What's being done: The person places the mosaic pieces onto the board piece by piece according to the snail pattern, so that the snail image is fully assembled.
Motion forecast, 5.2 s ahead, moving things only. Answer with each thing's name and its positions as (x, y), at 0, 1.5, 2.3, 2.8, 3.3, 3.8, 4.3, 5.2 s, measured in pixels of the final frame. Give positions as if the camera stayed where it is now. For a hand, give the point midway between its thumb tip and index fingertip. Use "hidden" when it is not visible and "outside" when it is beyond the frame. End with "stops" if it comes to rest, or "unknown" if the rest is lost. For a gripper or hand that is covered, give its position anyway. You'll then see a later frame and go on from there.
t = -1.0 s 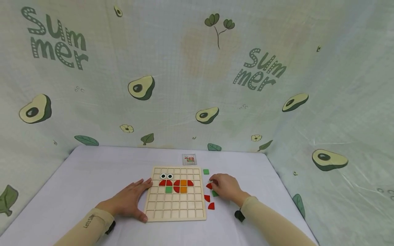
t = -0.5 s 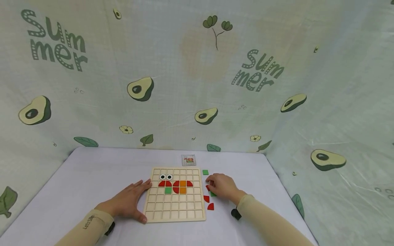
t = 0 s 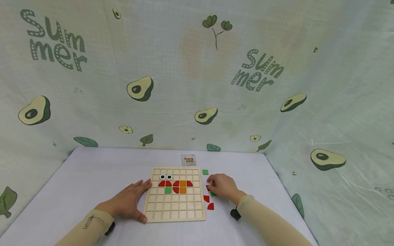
red quarter-circle tile: (209, 187) (208, 186) (206, 186) (207, 186) (203, 186) (192, 187) stops
right hand: (208, 188) (207, 190) (205, 191) (206, 190) (202, 190) (192, 192) (191, 192) (198, 190)

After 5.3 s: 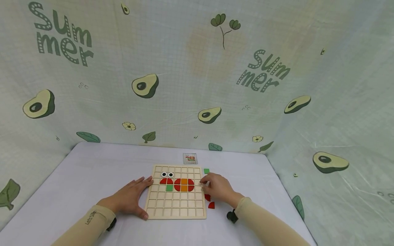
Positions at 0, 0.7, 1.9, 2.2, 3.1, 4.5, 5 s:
red quarter-circle tile: (208, 197) (208, 197) (208, 195) (209, 194) (208, 193) (186, 188) (169, 194)
right hand: (202, 188) (218, 191) (208, 200) (210, 198) (209, 197) (186, 192) (168, 198)

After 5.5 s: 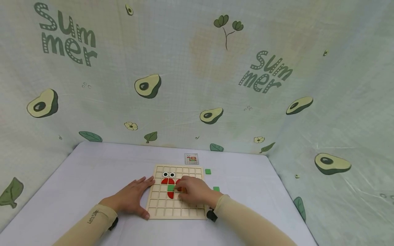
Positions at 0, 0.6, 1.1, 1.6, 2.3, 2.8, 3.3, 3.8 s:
right hand: (177, 195) (219, 193) stops

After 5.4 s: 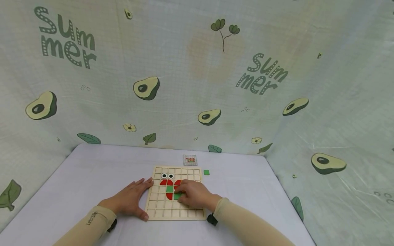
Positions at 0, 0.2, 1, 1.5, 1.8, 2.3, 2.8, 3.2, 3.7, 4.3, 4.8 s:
green square tile: (207, 173) (207, 173) (207, 173) (207, 173) (207, 173) (207, 172) (207, 173) (207, 174) (208, 175) (211, 181) (203, 187)
right hand: (177, 199) (177, 199) (182, 197) (207, 186) (215, 180) (209, 176) (207, 176) (208, 177) (208, 177) (212, 183) (203, 190)

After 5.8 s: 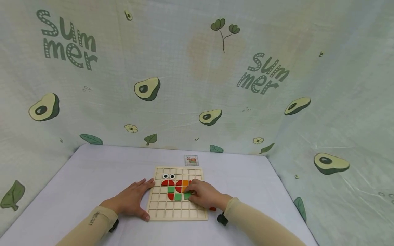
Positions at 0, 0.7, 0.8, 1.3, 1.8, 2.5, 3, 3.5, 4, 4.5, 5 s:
red quarter-circle tile: (213, 209) (213, 209) (213, 209) (213, 209) (213, 206) (213, 205) (212, 203) (213, 202) (213, 201) (214, 199) (214, 198)
right hand: (187, 198) (187, 199) (189, 198) (212, 204) (215, 209) (214, 208) (213, 207) (213, 205) (211, 205) (213, 203) (214, 202)

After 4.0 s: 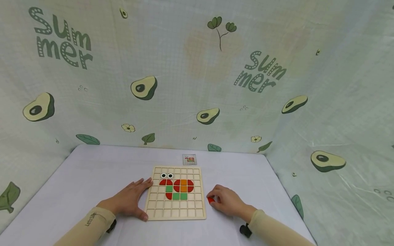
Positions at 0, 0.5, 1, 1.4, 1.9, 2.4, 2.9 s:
red quarter-circle tile: (211, 200) (212, 198) (212, 197) (209, 194) (197, 194) (191, 195) (191, 195)
right hand: (209, 204) (211, 202) (212, 201) (209, 198) (195, 198) (189, 199) (189, 200)

